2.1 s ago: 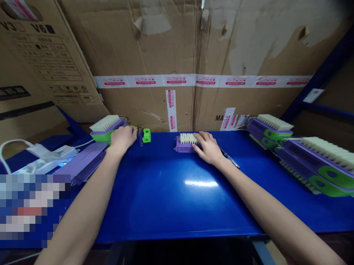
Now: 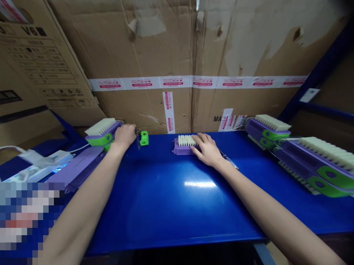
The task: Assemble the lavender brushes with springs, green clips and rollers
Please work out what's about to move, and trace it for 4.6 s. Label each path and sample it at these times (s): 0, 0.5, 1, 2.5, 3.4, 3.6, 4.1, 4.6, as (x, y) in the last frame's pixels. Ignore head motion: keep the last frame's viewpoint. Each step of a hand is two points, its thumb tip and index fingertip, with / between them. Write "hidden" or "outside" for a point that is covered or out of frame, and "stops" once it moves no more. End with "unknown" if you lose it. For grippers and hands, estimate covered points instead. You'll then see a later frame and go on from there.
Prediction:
flat green clip plate: (122, 147) (122, 147) hidden (186, 148) (188, 154) stops
metal coil spring: (138, 141) (138, 141) (138, 141) (138, 141) (127, 125) (124, 120) (182, 139) (200, 141)
left hand: (133, 131)/(136, 129) (120, 127)/(115, 126) (127, 142)/(126, 141) (177, 141)/(178, 139) (128, 130)/(126, 127) (120, 122)/(120, 119) (187, 132)/(186, 137) (190, 147)/(190, 145)
right hand: (192, 147)/(192, 136) (192, 147)/(193, 136) (191, 148)/(192, 136) (189, 147)/(186, 144) (192, 149)/(194, 146) (193, 147)/(194, 144) (185, 146)/(184, 138) (198, 133)/(197, 143)

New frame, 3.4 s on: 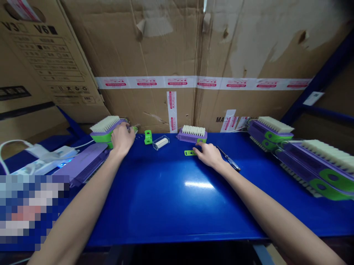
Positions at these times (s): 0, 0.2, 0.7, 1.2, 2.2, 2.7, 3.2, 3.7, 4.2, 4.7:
flat green clip plate: (190, 153) (190, 153) (191, 153) (191, 153) (191, 144) (189, 146) (189, 149) (188, 143) (190, 148) (187, 148)
metal coil spring: (131, 122) (128, 118) (186, 137) (202, 140) (212, 140) (208, 144) (205, 146) (201, 147) (206, 144) (202, 145)
left hand: (132, 128)/(130, 125) (124, 120)/(124, 117) (191, 131)/(189, 136) (192, 146)/(192, 144) (194, 149)/(192, 149) (190, 147)/(189, 148) (190, 144)/(190, 146) (191, 149)/(185, 135) (192, 146)/(192, 139) (192, 149)/(189, 140)
right hand: (194, 148)/(196, 146) (195, 146)/(196, 143) (187, 145)/(187, 137) (201, 132)/(199, 142) (196, 140)/(196, 143) (192, 146)/(192, 143) (193, 146)/(192, 144) (188, 148)/(189, 143) (190, 147)/(191, 142) (189, 149)/(189, 144)

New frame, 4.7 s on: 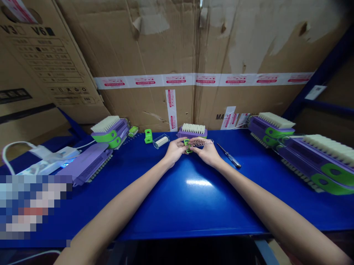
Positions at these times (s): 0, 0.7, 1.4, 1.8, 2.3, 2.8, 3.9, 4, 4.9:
metal coil spring: (201, 143) (200, 142) (199, 144) (201, 149) (201, 148) (202, 145) (199, 147) (199, 148) (192, 148)

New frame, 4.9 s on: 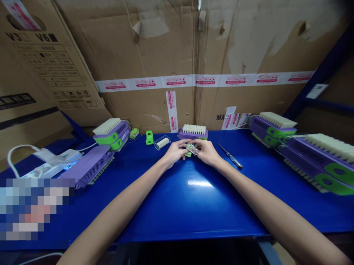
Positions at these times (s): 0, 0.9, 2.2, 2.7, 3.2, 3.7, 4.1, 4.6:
lavender brush with white bristles: (193, 132) (193, 132) (196, 136) (200, 138) (202, 133) (194, 139) (194, 139) (192, 142)
flat green clip plate: (189, 150) (191, 148) (163, 132) (158, 132) (158, 131) (176, 137) stops
metal coil spring: (193, 149) (189, 142) (166, 130) (165, 133) (170, 131) hidden hidden hidden
left hand: (191, 152)/(193, 141) (194, 158)/(194, 148) (165, 129)/(161, 125) (160, 128)/(157, 124) (162, 128)/(160, 123) (178, 135)/(176, 130) (179, 136)/(176, 133) (176, 136)/(175, 134)
right hand: (192, 150)/(187, 145) (191, 149)/(186, 142) (197, 141)/(203, 134) (201, 146)/(203, 129) (202, 142)/(206, 124) (196, 148)/(197, 130) (195, 149)/(196, 131) (194, 151)/(194, 133)

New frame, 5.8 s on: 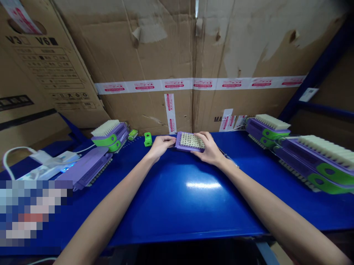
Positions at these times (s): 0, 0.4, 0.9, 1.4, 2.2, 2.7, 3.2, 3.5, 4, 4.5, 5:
small white roller brush: hidden (165, 144) (161, 137) (165, 139) (171, 141) (173, 142) (174, 142) (175, 143) (174, 145) (174, 143) (174, 141)
clear plastic cover: hidden hidden (165, 135) (161, 138) (155, 143) (155, 143) (155, 143) (155, 143) (155, 143) hidden hidden
left hand: (178, 141)/(178, 140) (167, 144)/(168, 139) (166, 131)/(160, 128) (165, 140)/(160, 138) (172, 139)/(172, 132) (178, 141)/(174, 134) (177, 141)/(175, 134) (182, 150)/(177, 135) (180, 156)/(178, 141) (180, 154)/(177, 138) (181, 152)/(178, 132)

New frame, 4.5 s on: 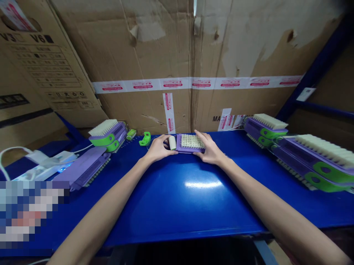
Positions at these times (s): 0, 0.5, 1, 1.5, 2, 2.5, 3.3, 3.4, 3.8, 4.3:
lavender brush with white bristles: (191, 144) (191, 142) (190, 142) (191, 143) (195, 136) (193, 138) (191, 140) (190, 142) (189, 143) (190, 140)
small white roller brush: (172, 143) (173, 141) (173, 141) (173, 141) (180, 132) (178, 135) (175, 138) (174, 140) (172, 142) (174, 139)
clear plastic cover: hidden hidden hidden hidden hidden (162, 140) (167, 145) (167, 143) (169, 142) (172, 139)
left hand: (178, 153)/(175, 137) (180, 152)/(176, 131) (175, 149)/(173, 133) (176, 150)/(174, 133) (155, 125)/(155, 119) (161, 141)/(161, 141) (167, 137)/(163, 135) (168, 136)/(163, 134) (173, 137)/(167, 135) (173, 137)/(170, 134)
right hand: (195, 152)/(195, 129) (194, 149)/(192, 132) (196, 149)/(192, 133) (195, 150)/(192, 133) (199, 144)/(199, 127) (197, 146)/(196, 128) (195, 148)/(194, 130) stops

